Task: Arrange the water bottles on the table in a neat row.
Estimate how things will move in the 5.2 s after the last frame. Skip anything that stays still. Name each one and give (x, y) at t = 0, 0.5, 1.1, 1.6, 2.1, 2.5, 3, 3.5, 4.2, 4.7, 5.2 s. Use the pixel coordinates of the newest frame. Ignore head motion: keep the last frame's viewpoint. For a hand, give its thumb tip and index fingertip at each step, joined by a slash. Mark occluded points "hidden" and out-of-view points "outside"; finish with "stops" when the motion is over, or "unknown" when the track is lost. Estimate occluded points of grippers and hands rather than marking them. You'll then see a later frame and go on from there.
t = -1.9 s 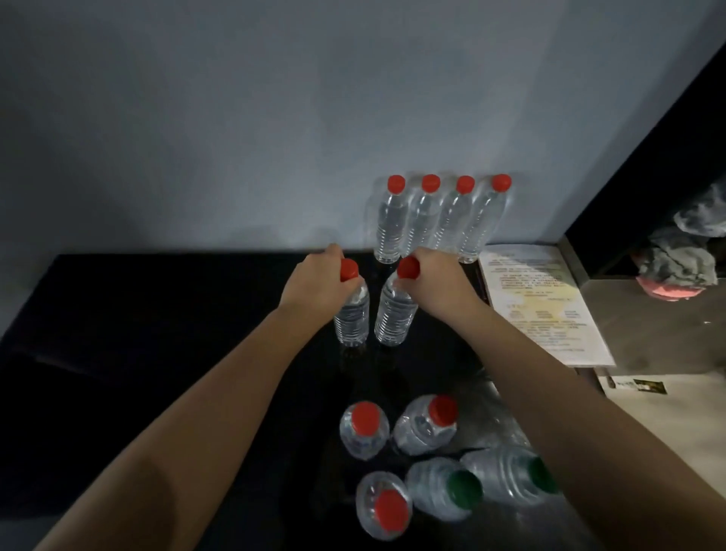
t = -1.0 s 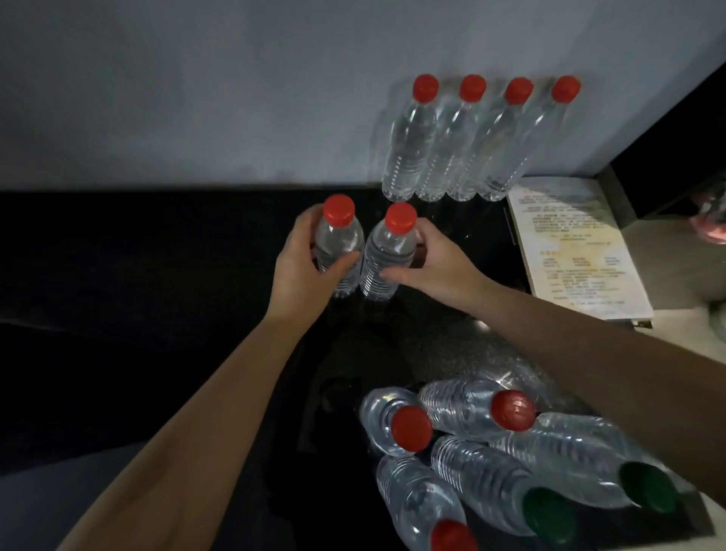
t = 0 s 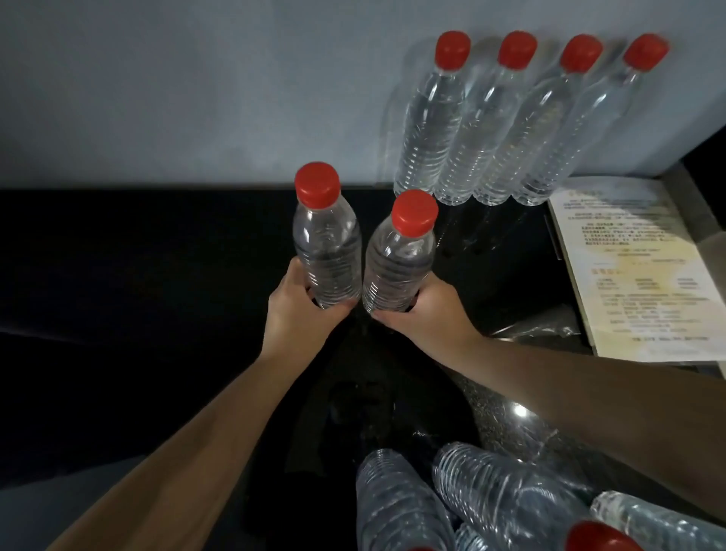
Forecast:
red-capped clear water bottle: (328, 241) (321, 163) (324, 155) (330, 124) (328, 133) stops
red-capped clear water bottle: (399, 255) (386, 173) (382, 159) (382, 127) (379, 134) stops
red-capped clear water bottle: (399, 506) (399, 506) (399, 506) (399, 506) (399, 506) (399, 506) (399, 506) (390, 487) (173, 469) (112, 457) (181, 413)
red-capped clear water bottle: (522, 503) (522, 503) (522, 503) (522, 503) (522, 503) (522, 503) (522, 503) (503, 516) (256, 500) (175, 501) (255, 436)
left hand: (360, 297)/(331, 265) (360, 219)/(323, 190) (350, 216)/(326, 191) (345, 194)/(323, 169) (338, 224)/(290, 175) (365, 330)/(331, 271) outside/(421, 470) outside/(441, 550) (102, 544)/(76, 484) (36, 498)/(25, 446) (156, 523)/(116, 424)
right hand: (373, 310)/(386, 280) (351, 224)/(377, 206) (366, 221)/(390, 233) (371, 194)/(389, 213) (381, 237)/(398, 220) (436, 314)/(446, 267) outside/(526, 437) outside/(542, 514) (226, 521)/(236, 476) (140, 502)/(161, 450) (197, 516)/(262, 425)

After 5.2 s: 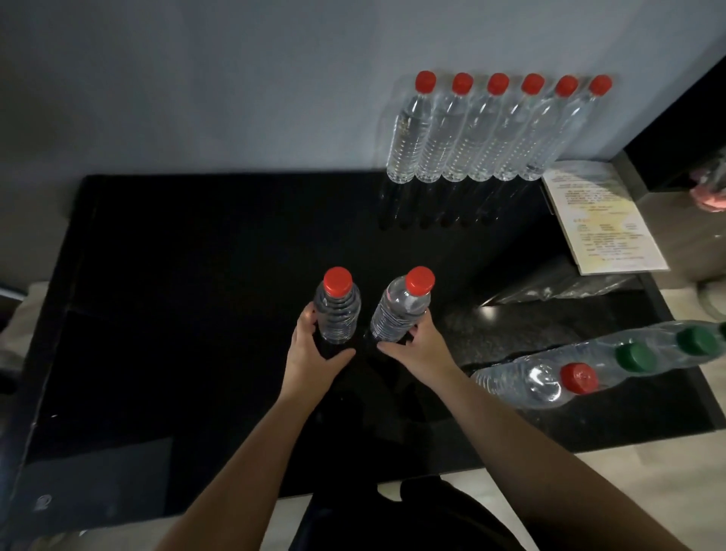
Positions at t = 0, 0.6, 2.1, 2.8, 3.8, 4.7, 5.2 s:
red-capped clear water bottle: (337, 308) (326, 255) (343, 140) (344, 127) stops
red-capped clear water bottle: (400, 306) (395, 251) (384, 139) (381, 126) (379, 132) stops
green-capped clear water bottle: (658, 347) (658, 347) (658, 347) (658, 347) (658, 347) (665, 368) (657, 357)
green-capped clear water bottle: (703, 336) (703, 336) (703, 336) (703, 336) (703, 336) (692, 360) (702, 346)
left hand: (355, 352)/(317, 304) (344, 286)/(323, 257) (354, 184)/(336, 167) (356, 175)/(331, 160) (505, 244)/(461, 203) (706, 348)/(672, 323) (690, 323)/(652, 306)
right hand: (377, 347)/(401, 301) (370, 277)/(388, 255) (366, 182)/(389, 181) (377, 178)/(382, 180) (565, 247)/(538, 214) (698, 332)/(692, 302) (707, 321)/(713, 310)

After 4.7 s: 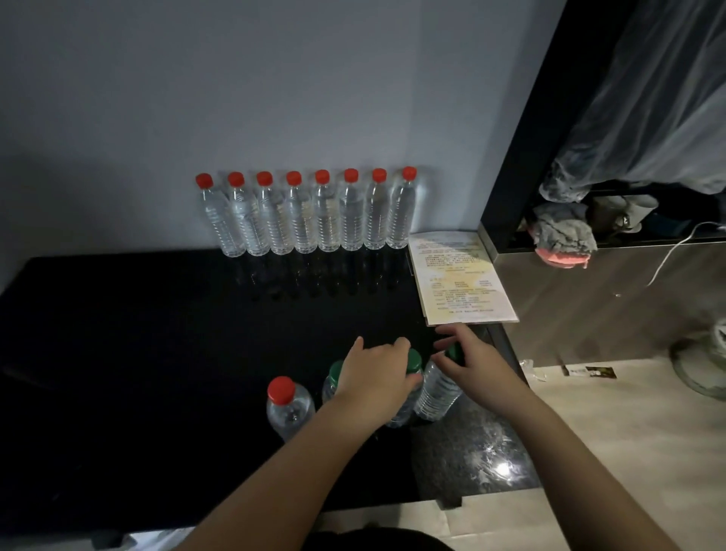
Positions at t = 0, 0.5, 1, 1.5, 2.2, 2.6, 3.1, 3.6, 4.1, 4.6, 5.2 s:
green-capped clear water bottle: (405, 392) (398, 381) (228, 323) (44, 376) (43, 375) (95, 379) (112, 331) (119, 242) (158, 230) (158, 228) (164, 216)
green-capped clear water bottle: (439, 386) (440, 370) (290, 315) (99, 365) (106, 369) (149, 371) (156, 328) (173, 243) (193, 231) (201, 227) (202, 215)
left hand: (421, 368)/(406, 349) (407, 346)/(386, 334) (238, 296)/(221, 289) (80, 351)/(68, 344) (82, 382)/(73, 346) (124, 409)/(111, 371) (136, 366)/(131, 341) (148, 272)/(139, 263) (182, 257)/(171, 247) (183, 263)/(173, 255) (187, 253)/(172, 247)
right hand: (430, 357)/(434, 332) (434, 346)/(439, 336) (302, 285)/(303, 271) (133, 346)/(142, 328) (129, 364)/(152, 337) (151, 400)/(184, 364) (153, 361)/(178, 338) (173, 275)/(191, 264) (189, 261)/(209, 249) (199, 264)/(222, 261) (212, 261)/(221, 257)

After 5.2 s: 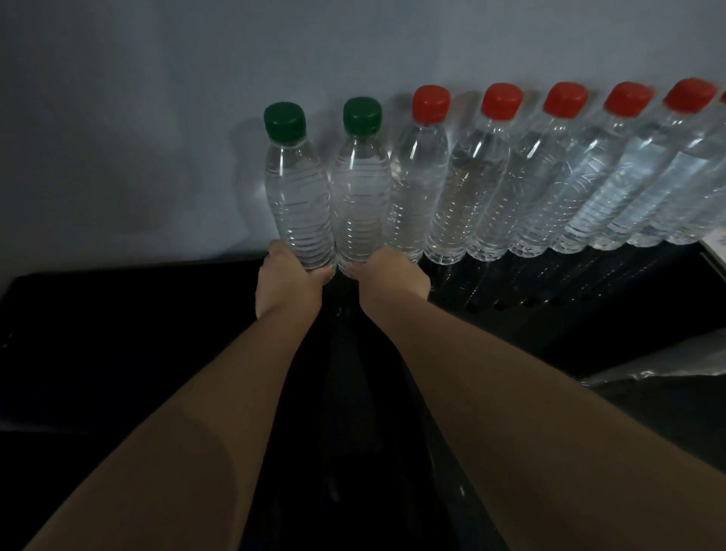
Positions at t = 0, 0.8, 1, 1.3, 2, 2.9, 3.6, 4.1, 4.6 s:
red-capped clear water bottle: outside outside outside outside outside outside outside outside (183, 432)
green-capped clear water bottle: outside outside outside outside outside outside outside outside (299, 432)
left hand: (328, 266)/(294, 254) (338, 294)/(272, 263) (386, 344)/(315, 301) outside unknown
right hand: (370, 280)/(377, 268) (379, 291)/(402, 271) (487, 342)/(486, 298) outside unknown

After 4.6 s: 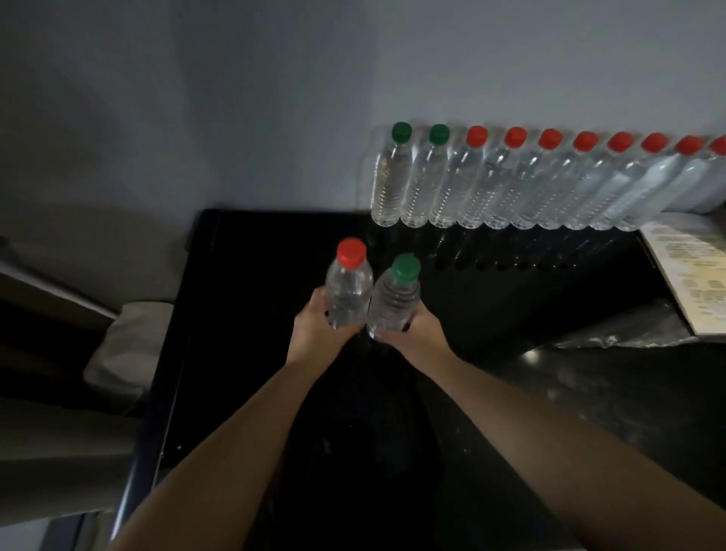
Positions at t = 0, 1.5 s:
red-capped clear water bottle: (348, 286) (326, 178)
green-capped clear water bottle: (394, 299) (363, 176)
left hand: (367, 321)/(340, 293) (339, 214)/(321, 195)
right hand: (375, 334)/(387, 302) (369, 223)/(370, 220)

